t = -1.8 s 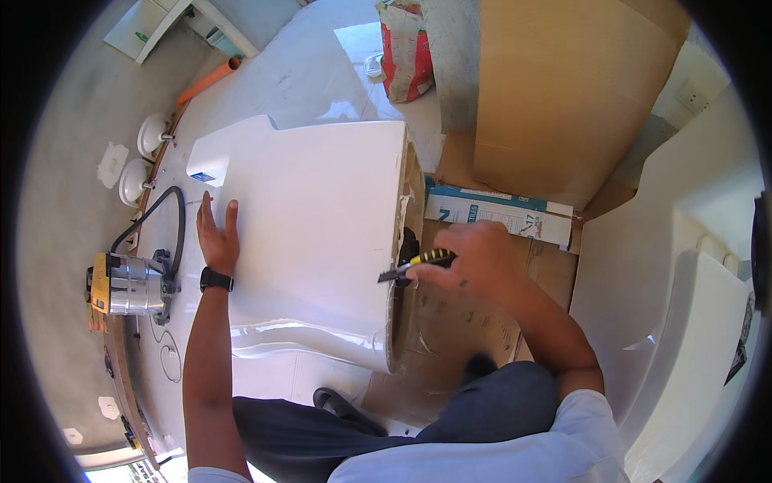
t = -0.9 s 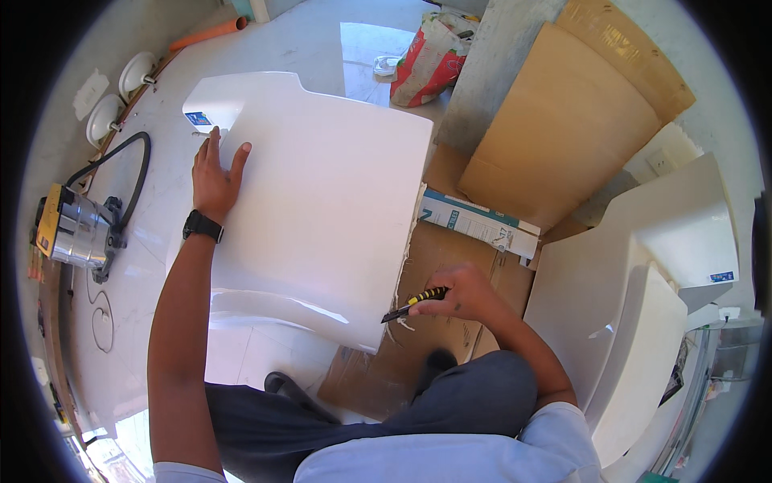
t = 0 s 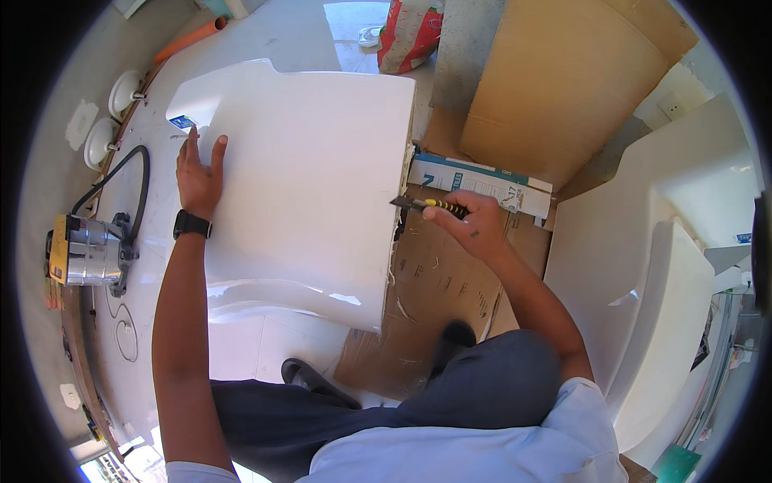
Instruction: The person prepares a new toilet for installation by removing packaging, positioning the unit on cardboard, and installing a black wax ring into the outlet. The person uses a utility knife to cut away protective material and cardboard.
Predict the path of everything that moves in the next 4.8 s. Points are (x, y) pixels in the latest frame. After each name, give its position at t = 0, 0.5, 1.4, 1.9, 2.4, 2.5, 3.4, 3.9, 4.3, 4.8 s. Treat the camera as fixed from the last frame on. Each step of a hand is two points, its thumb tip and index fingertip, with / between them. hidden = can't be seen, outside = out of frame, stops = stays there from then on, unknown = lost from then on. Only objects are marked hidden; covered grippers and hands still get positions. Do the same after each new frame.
yellow and black utility knife: (429, 205) (413, 293) (412, 121) (420, 111) (427, 109) (426, 108) (423, 106) (425, 101) (421, 130) (423, 105)
cigarette: (180, 136) (231, 101) (344, 53) (359, 53) stops
left hand: (224, 138)/(193, 128) (219, 139)/(190, 129) (375, 76)/(353, 53) (382, 83)/(371, 55) stops
right hand: (427, 217)/(443, 213) (416, 305)/(426, 283) (417, 130)/(418, 116) (428, 123)/(426, 113) (432, 114)/(427, 112) (433, 115)/(430, 114) (431, 114)/(426, 115) (435, 109)/(426, 112) (428, 136)/(422, 141) (432, 113)/(426, 125)

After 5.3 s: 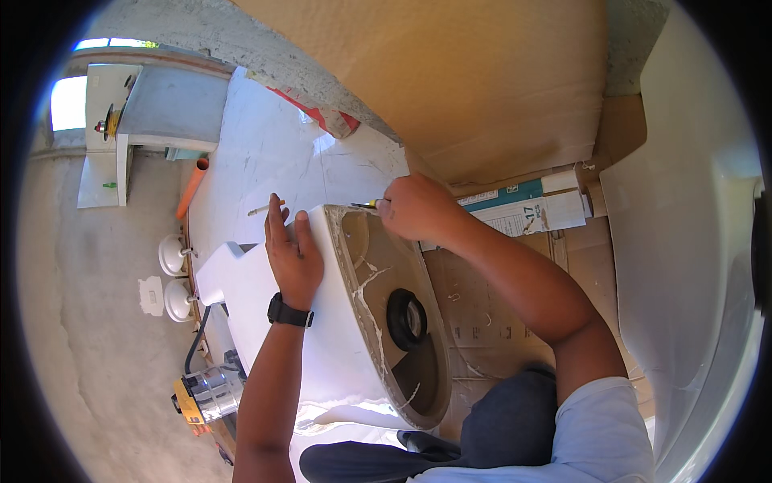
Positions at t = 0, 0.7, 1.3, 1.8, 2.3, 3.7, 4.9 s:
yellow and black utility knife: (375, 204) (365, 212) (403, 216) (409, 218) (404, 214) (418, 206) (414, 215)
right hand: (383, 205)/(401, 211) (380, 223)/(381, 221) (409, 220)/(414, 225) (414, 222)/(417, 218) (408, 222)/(409, 218) (425, 217)/(426, 210) (426, 226)/(428, 226)

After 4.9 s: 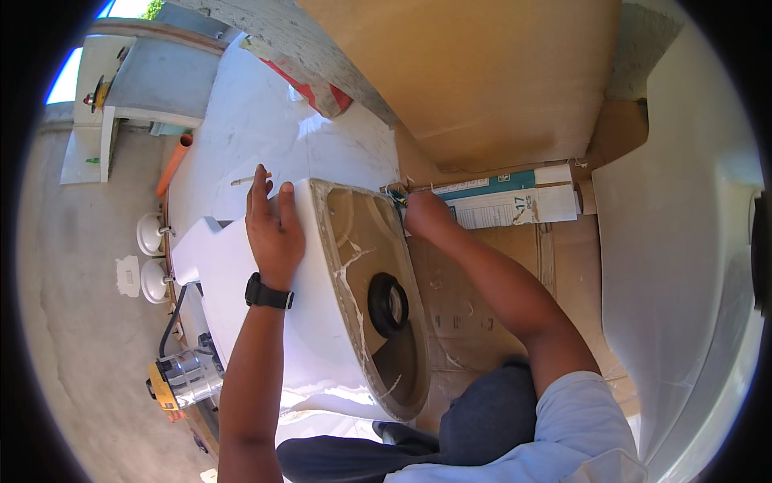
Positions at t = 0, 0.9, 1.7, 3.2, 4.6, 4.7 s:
yellow and black utility knife: (399, 199) (396, 196) (405, 212) (421, 204) (390, 209) (394, 203)
cigarette: (245, 180) hidden hidden (221, 195) (228, 217) (228, 217)
left hand: (288, 185)/(260, 166) (254, 184)/(234, 179) (223, 199)/(205, 197) (253, 192)/(232, 188) (259, 224)/(240, 207) (258, 226)/(240, 208)
right hand: (411, 211)/(412, 211) (405, 212)/(406, 203) (412, 229)/(415, 216) (399, 183)/(409, 191) (375, 215)/(381, 208) (384, 205)/(390, 202)

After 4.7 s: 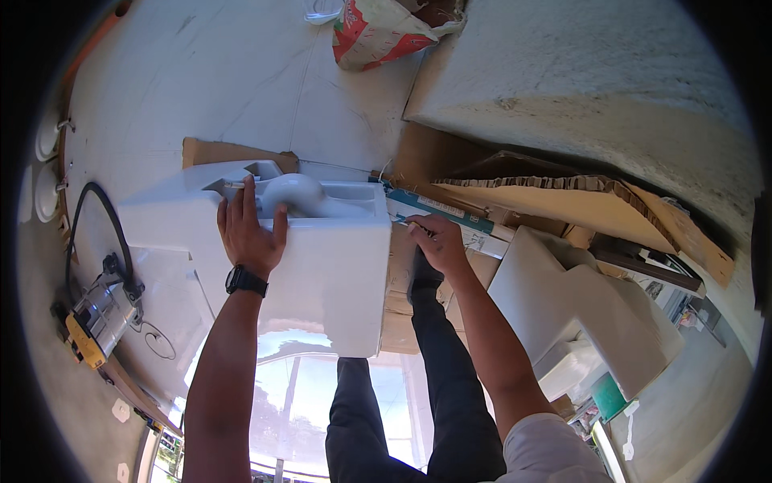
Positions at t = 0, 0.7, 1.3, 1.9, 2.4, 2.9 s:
yellow and black utility knife: (417, 227) (421, 208) (410, 214) (397, 188) (403, 193) (396, 189)
right hand: (412, 228)/(410, 219) (415, 209)/(414, 204) (412, 211)/(409, 210) (399, 189)/(402, 189) (404, 192)/(404, 204) (398, 189)/(405, 196)

